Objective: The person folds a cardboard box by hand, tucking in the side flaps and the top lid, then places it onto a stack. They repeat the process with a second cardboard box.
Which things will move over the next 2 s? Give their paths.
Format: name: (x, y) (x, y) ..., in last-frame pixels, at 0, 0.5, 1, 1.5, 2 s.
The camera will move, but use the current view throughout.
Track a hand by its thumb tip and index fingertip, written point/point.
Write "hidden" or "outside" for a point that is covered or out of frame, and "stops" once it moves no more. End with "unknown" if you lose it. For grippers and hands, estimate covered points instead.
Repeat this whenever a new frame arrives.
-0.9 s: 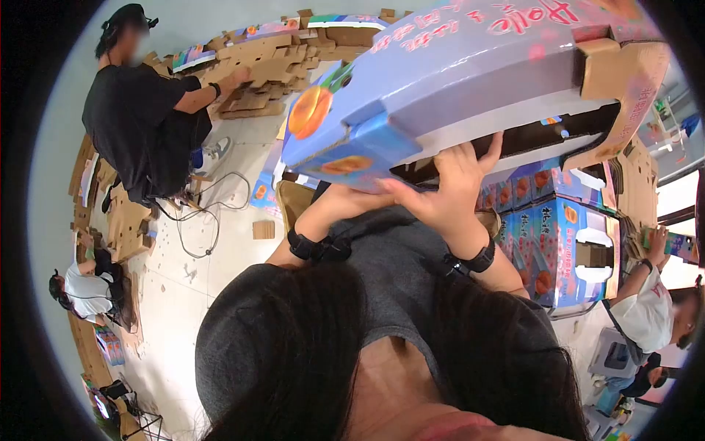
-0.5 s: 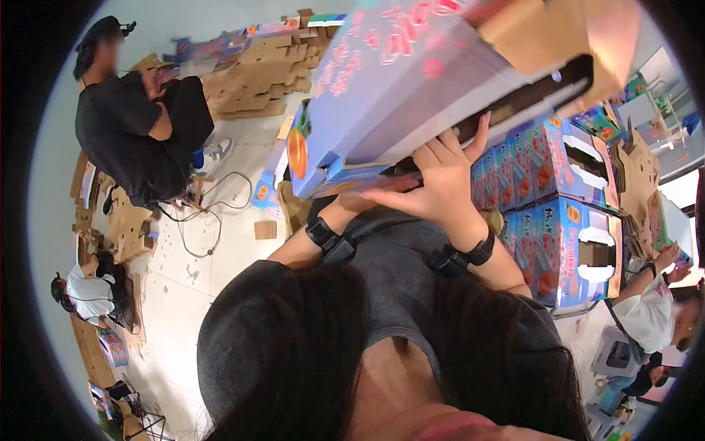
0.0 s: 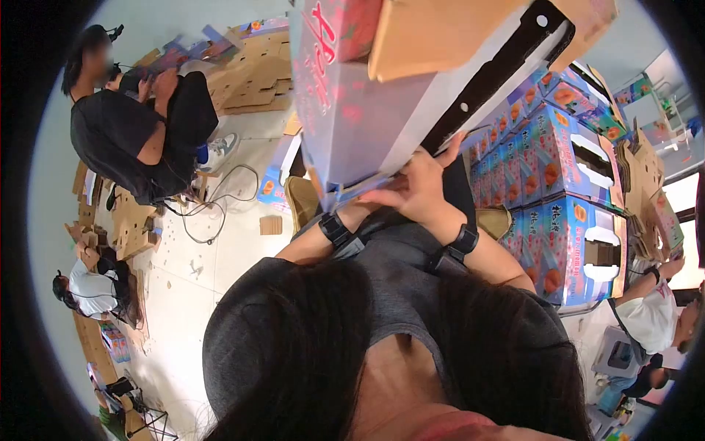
blue printed cardboard fruit box: (424, 83) (581, 83) (629, 178) (591, 151) (589, 146)
left hand: (425, 197)/(423, 169) (416, 200)/(418, 174) (416, 196)/(422, 184) stops
right hand: (363, 199)/(389, 155) (493, 135)/(526, 134) (612, 149)/(618, 180) (595, 115)/(607, 133) (559, 113)/(579, 107)

